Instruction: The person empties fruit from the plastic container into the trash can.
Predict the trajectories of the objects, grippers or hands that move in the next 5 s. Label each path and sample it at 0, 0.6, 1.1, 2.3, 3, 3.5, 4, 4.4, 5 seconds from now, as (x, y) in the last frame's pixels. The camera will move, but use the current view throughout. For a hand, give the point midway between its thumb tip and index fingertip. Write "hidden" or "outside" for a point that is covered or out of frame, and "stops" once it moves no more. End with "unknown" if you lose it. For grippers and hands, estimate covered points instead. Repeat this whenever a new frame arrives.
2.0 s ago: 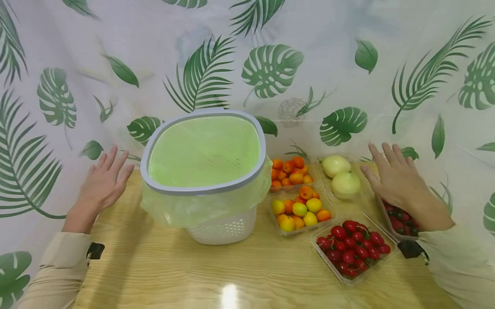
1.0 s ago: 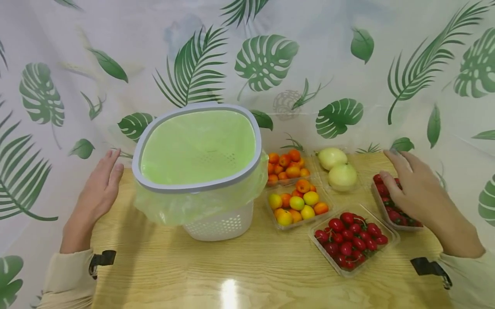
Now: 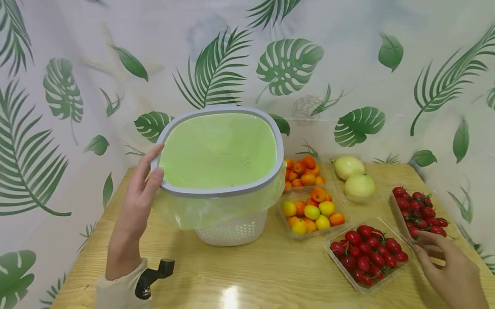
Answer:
clear plastic fruit container: (369, 255) (366, 258) (353, 258) (377, 253) (378, 206) (375, 179) (365, 146) (351, 128) (326, 114)
right hand: (410, 234) (396, 244) (377, 240) (411, 238) (414, 205) (418, 184) (414, 153) (402, 135) (377, 119)

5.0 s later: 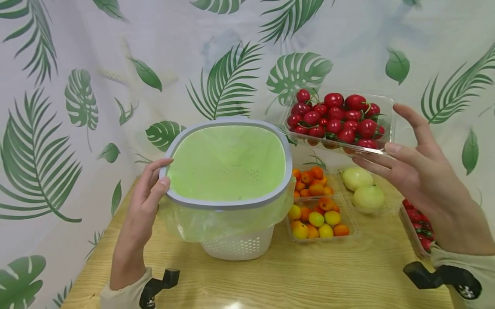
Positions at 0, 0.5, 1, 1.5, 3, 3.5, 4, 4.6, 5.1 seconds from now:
clear plastic fruit container: (337, 123) (317, 116) (292, 112) (276, 109) (260, 112) (255, 111) (253, 113) stops
right hand: (387, 128) (364, 121) (336, 119) (315, 119) (296, 129) (290, 130) (289, 134) stops

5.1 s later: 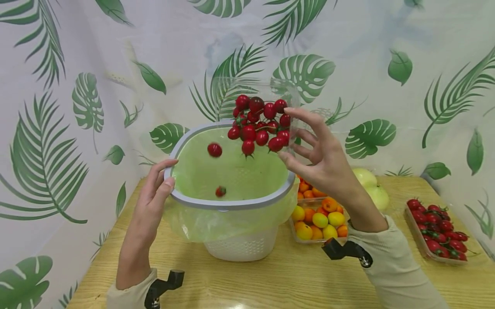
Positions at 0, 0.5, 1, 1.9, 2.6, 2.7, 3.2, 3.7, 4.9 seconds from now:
clear plastic fruit container: (254, 114) (254, 114) (253, 115) (252, 121) (296, 117) (314, 120) (356, 176) (349, 218) (342, 284)
right hand: (290, 137) (289, 137) (288, 140) (283, 145) (334, 142) (355, 146) (407, 189) (395, 226) (377, 259)

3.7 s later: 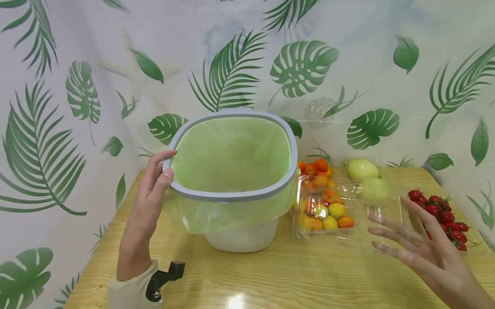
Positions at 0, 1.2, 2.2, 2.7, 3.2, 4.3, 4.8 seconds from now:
clear plastic fruit container: (352, 210) (343, 275) stops
right hand: (397, 218) (378, 250) unknown

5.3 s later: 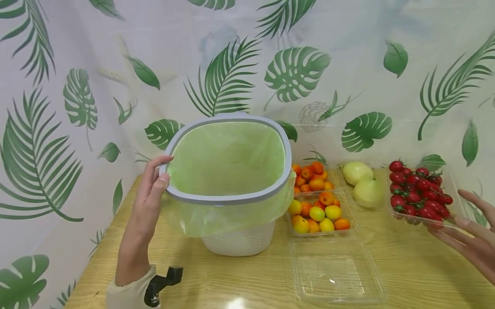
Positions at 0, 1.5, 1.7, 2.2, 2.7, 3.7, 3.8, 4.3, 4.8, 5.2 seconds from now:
clear plastic fruit container: hidden (354, 123) (341, 116) (307, 106) (279, 101) (260, 102) stops

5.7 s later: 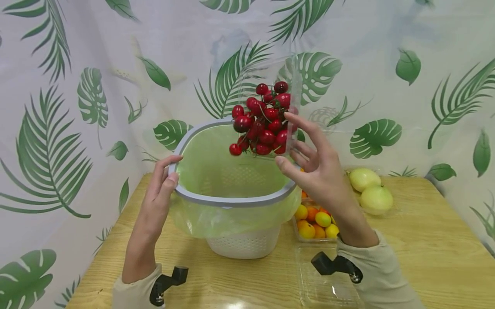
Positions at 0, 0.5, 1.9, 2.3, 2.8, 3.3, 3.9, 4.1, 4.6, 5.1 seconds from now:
clear plastic fruit container: (268, 107) (268, 109) (265, 114) (263, 116) (260, 116) (315, 108) (397, 131) (433, 131) (461, 155) (445, 179)
right hand: (287, 140) (284, 143) (280, 152) (279, 154) (280, 153) (332, 147) (418, 162) (437, 159) (457, 164) (468, 182)

